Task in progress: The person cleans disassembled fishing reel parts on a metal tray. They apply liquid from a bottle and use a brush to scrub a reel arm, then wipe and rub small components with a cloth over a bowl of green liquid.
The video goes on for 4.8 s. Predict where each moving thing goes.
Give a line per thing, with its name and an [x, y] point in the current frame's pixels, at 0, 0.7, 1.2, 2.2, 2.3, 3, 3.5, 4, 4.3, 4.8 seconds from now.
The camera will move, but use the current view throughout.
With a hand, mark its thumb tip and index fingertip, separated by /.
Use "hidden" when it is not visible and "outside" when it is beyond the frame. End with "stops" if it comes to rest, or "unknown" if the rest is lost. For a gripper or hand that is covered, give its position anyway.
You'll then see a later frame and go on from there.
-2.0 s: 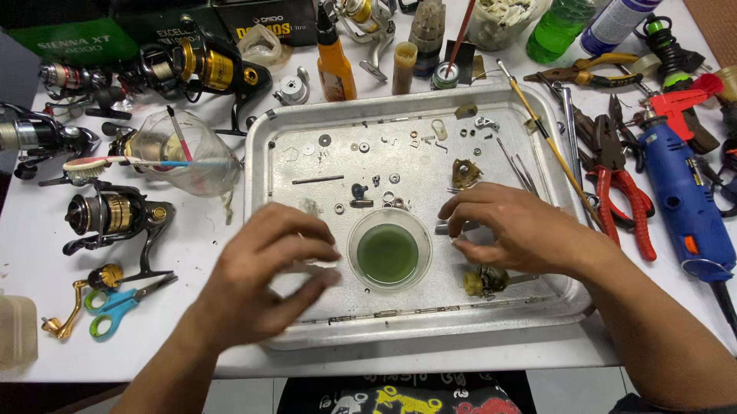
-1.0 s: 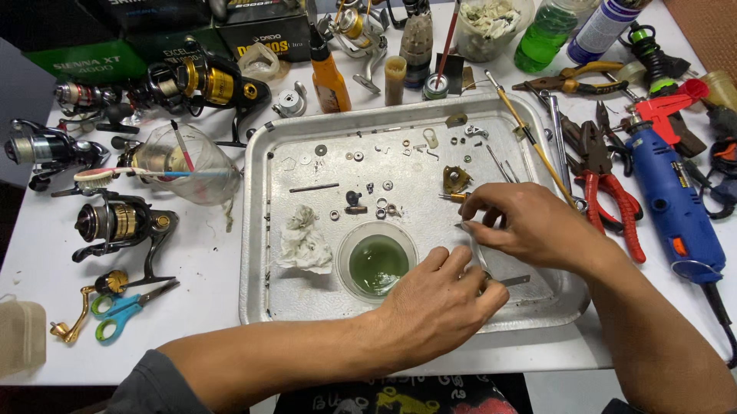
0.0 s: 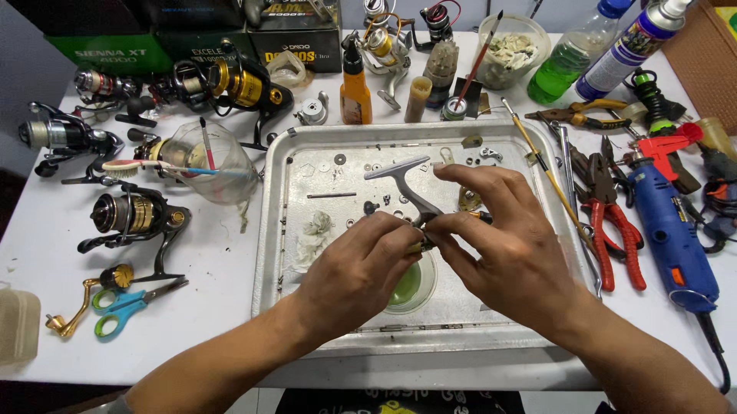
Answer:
grey fishing reel body with foot: [423, 214] [425, 214] [422, 215] [409, 196] [406, 196] [329, 162] [332, 163] [340, 171] [349, 181] [354, 190]
orange oil bottle with black nozzle: [355, 92] [355, 92] [355, 92] [355, 92] [355, 92] [355, 92] [351, 80] [410, 111] [427, 173] [408, 192]
left hand: [416, 251]/[418, 237] [414, 258]/[419, 237] [414, 254]/[432, 240] [394, 223]/[384, 186] [389, 219]/[380, 186] [318, 186]/[296, 163] [320, 190]/[302, 164] [327, 193]/[311, 166] [334, 197]/[323, 168] [340, 199]/[332, 173]
right hand: [431, 227]/[432, 226] [437, 235]/[420, 215] [431, 241]/[423, 225] [420, 220]/[413, 215] [419, 218]/[409, 212] [369, 124]/[380, 89] [349, 104]/[356, 83] [388, 148]/[407, 107] [436, 197]/[430, 158] [436, 202]/[432, 179]

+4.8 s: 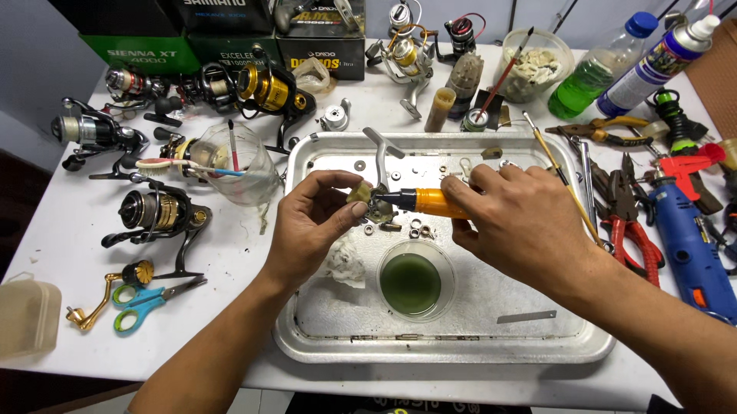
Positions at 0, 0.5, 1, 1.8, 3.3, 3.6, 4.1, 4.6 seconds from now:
grey fishing reel body with foot: [380, 198] [382, 199] [381, 200] [356, 171] [379, 178] [380, 179] [373, 182] [379, 187]
orange oil bottle with black nozzle: [435, 202] [429, 205] [429, 205] [394, 79] [382, 100] stops
left hand: [367, 207]/[359, 181] [365, 209]/[361, 183] [364, 208]/[360, 184] [340, 196]/[329, 174] [375, 217]/[365, 194] [374, 219]/[369, 196] [369, 221]/[366, 210] [378, 228]/[372, 210]
right hand: [460, 214]/[458, 191] [462, 217]/[459, 198] [465, 211]/[459, 195] [385, 96]/[390, 74] [415, 232]/[385, 190] [420, 233]/[384, 189] [425, 248]/[384, 194] [413, 243]/[387, 197]

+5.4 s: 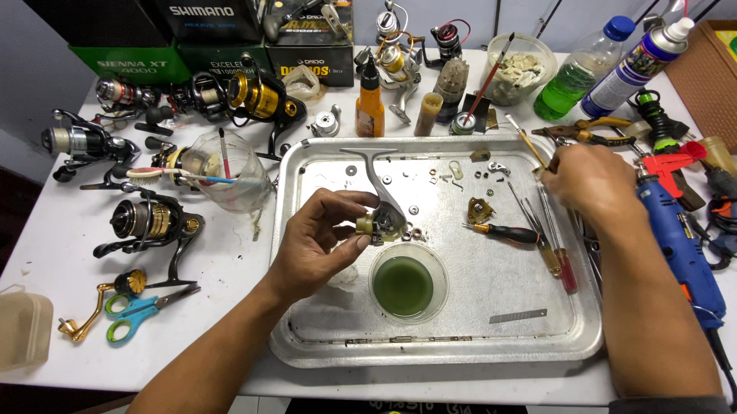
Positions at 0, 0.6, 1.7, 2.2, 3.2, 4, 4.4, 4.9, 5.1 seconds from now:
grey fishing reel body with foot: [386, 212] [391, 218] [395, 229] [395, 239] [399, 245] [355, 199] [331, 175] [354, 196] [372, 215]
orange oil bottle with black nozzle: [370, 107] [370, 107] [370, 107] [370, 107] [370, 107] [367, 93] [416, 128] [445, 190] [437, 185]
long yellow-handled paintbrush: [549, 173] [569, 185] [560, 233] [560, 243] [567, 215] [419, 102] [327, 73] [408, 92] [471, 177]
left hand: [366, 240]/[360, 216] [371, 245]/[366, 218] [375, 241]/[378, 218] [373, 242]/[378, 219] [374, 252]/[383, 228] [334, 209]/[333, 182] [313, 200]/[298, 175] [330, 210]/[324, 186] [350, 225]/[350, 200]
right hand: [542, 176]/[560, 175] [565, 182]/[555, 178] [500, 235]/[512, 242] [510, 251]/[508, 240] [491, 262]/[485, 227] [362, 116]/[376, 94] [407, 150]/[418, 136] [460, 222]/[466, 187] [459, 204]/[459, 183]

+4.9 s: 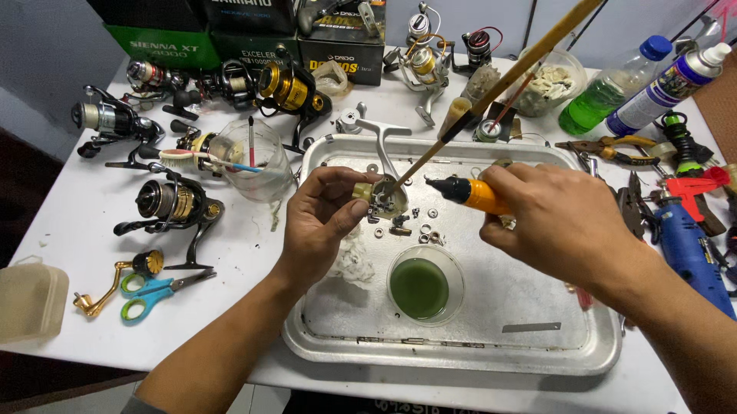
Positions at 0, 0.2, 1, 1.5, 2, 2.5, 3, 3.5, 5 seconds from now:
grey fishing reel body with foot: [388, 193] [404, 213] [410, 230] stops
orange oil bottle with black nozzle: [478, 194] [472, 189] [455, 208] [456, 209] [456, 209] [457, 210] [457, 210] [458, 210] [454, 85]
long yellow-handled paintbrush: [495, 90] [554, 180] [562, 226] [563, 231] [563, 233] [564, 235] [564, 237] [564, 238] [576, 273]
left hand: [363, 205]/[358, 181] [382, 222]/[383, 197] [393, 233]/[397, 209] [393, 233]/[399, 210] [393, 233]/[397, 211] [393, 233]/[397, 211] [393, 234]/[396, 210] [391, 234]/[396, 211] [395, 246]/[395, 215]
right hand: [486, 228]/[495, 193] [487, 210]/[489, 189] [496, 179]/[486, 177] [496, 179]/[487, 180] [496, 182]/[491, 184] [503, 182]/[492, 182] [503, 181]/[495, 184] [504, 183]/[501, 186] [435, 103]/[446, 90]

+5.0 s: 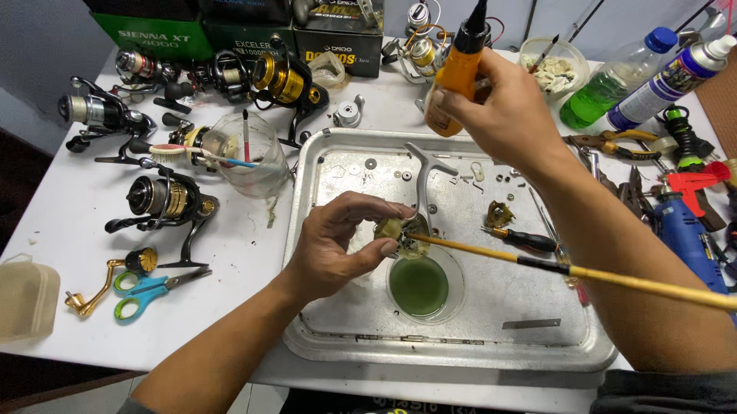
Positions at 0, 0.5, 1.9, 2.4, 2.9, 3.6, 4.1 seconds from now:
grey fishing reel body with foot: [413, 228] [387, 199] [412, 203] [419, 207] [414, 197] stops
orange oil bottle with black nozzle: [456, 78] [405, 80] [400, 100] stops
long yellow-handled paintbrush: [582, 273] [556, 189] [590, 276] [599, 265] [591, 287] [585, 288] [583, 284]
left hand: [395, 244]/[395, 213] [365, 214]/[357, 185] [397, 235]/[385, 205] [401, 241]/[394, 213] [399, 231]/[391, 207] stops
right hand: [435, 96]/[447, 83] [403, 99]/[402, 78] [484, 238]/[489, 237] [491, 241]/[530, 256] [482, 242]/[496, 238] [480, 242]/[493, 233] [481, 239]/[493, 233]

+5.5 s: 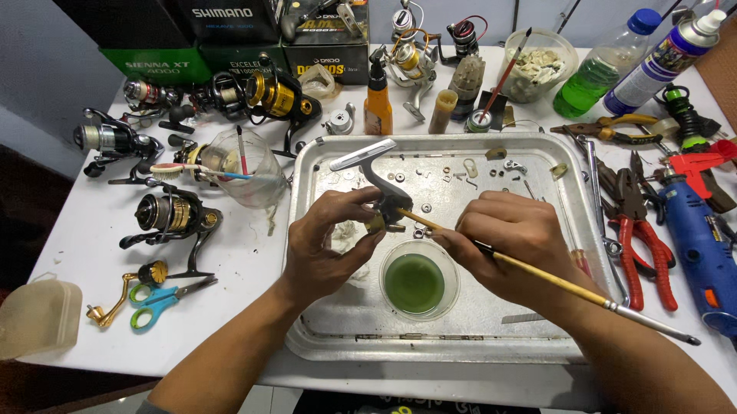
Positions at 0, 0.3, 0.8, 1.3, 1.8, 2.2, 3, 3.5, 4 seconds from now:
grey fishing reel body with foot: [391, 199] [390, 199] [389, 196] [385, 193] [385, 193] [378, 184] stops
long yellow-handled paintbrush: [539, 274] [531, 276] [521, 281] [523, 263] [524, 254] [527, 264] [540, 241] [528, 245] [529, 245]
left hand: [381, 231]/[371, 215] [380, 230]/[370, 213] [378, 230]/[366, 212] [375, 224]/[365, 206] [377, 223]/[367, 206] [372, 215]/[360, 200] stops
right hand: [438, 232]/[472, 247] [434, 234]/[447, 231] [438, 243]/[460, 238] [455, 221]/[482, 259] [444, 225]/[450, 232] [454, 224]/[467, 244] [470, 215]/[499, 244] [457, 228]/[471, 224] [457, 225]/[470, 223]

